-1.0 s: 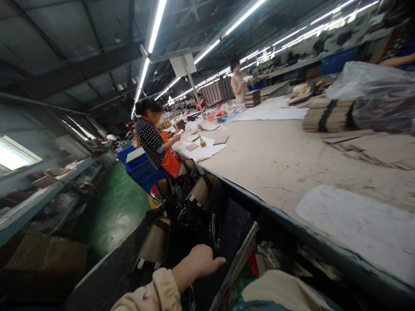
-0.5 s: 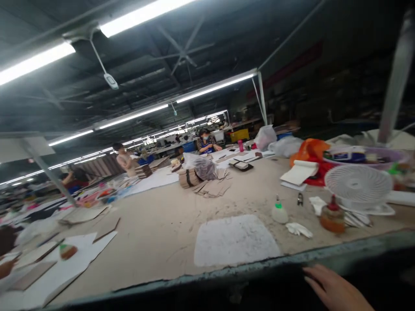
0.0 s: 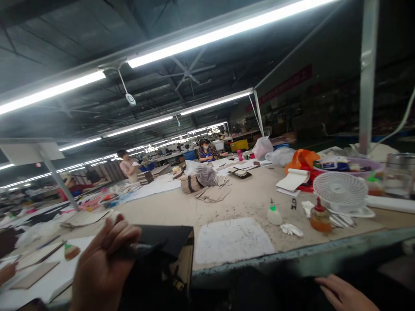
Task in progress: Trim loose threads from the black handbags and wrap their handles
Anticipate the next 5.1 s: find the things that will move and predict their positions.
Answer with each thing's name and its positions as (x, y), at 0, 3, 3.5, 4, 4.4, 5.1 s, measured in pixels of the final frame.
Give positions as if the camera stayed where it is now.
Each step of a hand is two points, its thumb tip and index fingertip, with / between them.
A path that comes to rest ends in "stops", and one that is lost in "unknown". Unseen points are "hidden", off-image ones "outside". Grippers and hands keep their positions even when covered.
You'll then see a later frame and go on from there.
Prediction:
black handbag: (159, 263) hidden (227, 223) (227, 233) (226, 227) (223, 230)

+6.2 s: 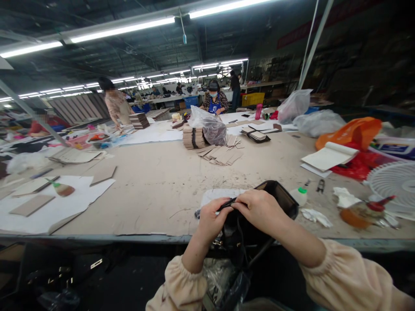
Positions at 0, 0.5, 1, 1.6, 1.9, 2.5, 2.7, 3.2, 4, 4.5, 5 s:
black handbag: (254, 225) (258, 229) (260, 230) (258, 225) (258, 225) (261, 227) (261, 226) (260, 223) (257, 216) (257, 217) (260, 219)
left hand: (230, 208)/(233, 201) (231, 208)/(234, 202) (231, 207)/(234, 203) (236, 208)/(235, 200) (236, 205)/(238, 202) (237, 203)/(238, 204) (237, 203)/(238, 204) (238, 199)/(238, 200) (241, 192)/(242, 194) stops
right hand: (235, 203)/(238, 207) (240, 206)/(244, 209) (243, 203)/(247, 207) (243, 200)/(248, 204) (243, 200)/(248, 203) (253, 197)/(256, 200) (253, 197)/(256, 200) (255, 194)/(256, 197) (253, 189)/(256, 192) stops

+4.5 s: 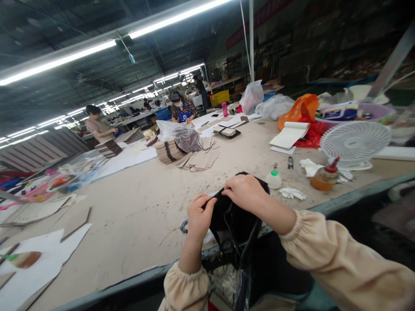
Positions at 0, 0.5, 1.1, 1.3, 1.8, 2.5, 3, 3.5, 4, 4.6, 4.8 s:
black handbag: (235, 219) (237, 219) (238, 218) (239, 217) (239, 218) (242, 221) (242, 217) stops
left hand: (214, 199)/(216, 201) (216, 197)/(217, 199) (218, 193)/(217, 200) (219, 194)/(218, 200) (219, 194)/(218, 201) (227, 188)/(228, 189) (228, 187)/(229, 191) (228, 187)/(229, 190) (231, 181)/(230, 184) stops
right hand: (224, 190)/(229, 192) (224, 190)/(229, 191) (231, 186)/(235, 187) (231, 185)/(235, 187) (230, 184)/(235, 186) (235, 183)/(233, 181) (238, 179)/(235, 173) (239, 178)/(237, 175) (242, 177)/(240, 175) stops

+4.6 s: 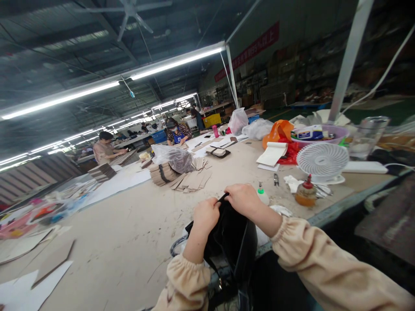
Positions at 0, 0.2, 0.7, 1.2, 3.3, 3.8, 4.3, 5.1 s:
black handbag: (230, 238) (231, 239) (231, 239) (231, 240) (231, 229) (221, 231) (223, 234) (221, 227)
left hand: (219, 203)/(218, 208) (218, 203)/(218, 207) (222, 200)/(221, 201) (221, 200)/(220, 202) (204, 205)/(200, 215) (191, 219)/(185, 229) (234, 219)/(224, 216) (221, 201)/(219, 203)
right hand: (227, 197)/(227, 195) (227, 197)/(227, 196) (227, 196)/(227, 194) (230, 194)/(228, 189) (260, 214)/(253, 200) (245, 206)/(242, 207) (238, 208)/(233, 203) (236, 200)/(235, 202)

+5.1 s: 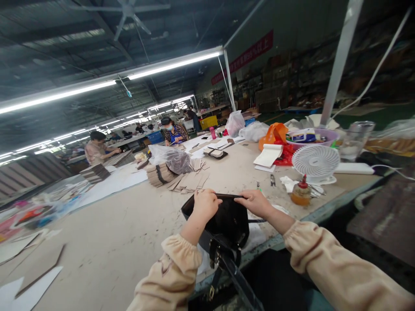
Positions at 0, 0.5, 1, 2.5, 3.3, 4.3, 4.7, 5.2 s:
black handbag: (222, 226) (220, 226) (221, 226) (222, 223) (230, 227) (229, 222) stops
right hand: (236, 199)/(235, 201) (232, 200)/(230, 199) (232, 199)/(232, 200) (226, 195)/(231, 200) (240, 196)/(249, 202) (238, 194)/(247, 201) (237, 195)/(245, 201) (223, 194)/(231, 197)

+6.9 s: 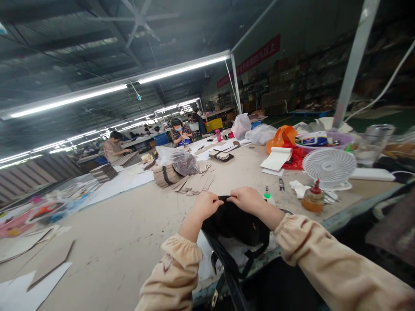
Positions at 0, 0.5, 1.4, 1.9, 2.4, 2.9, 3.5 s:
left hand: (223, 203)/(219, 206) (221, 197)/(217, 202) (221, 198)/(216, 202) (220, 198)/(216, 200) (217, 197)/(214, 201) (215, 199)/(213, 204) (219, 198)/(215, 202)
right hand: (229, 198)/(234, 201) (229, 197)/(234, 200) (228, 198)/(234, 201) (228, 200)/(234, 204) (221, 200)/(224, 201) (220, 202)/(223, 204) (242, 205)/(244, 206)

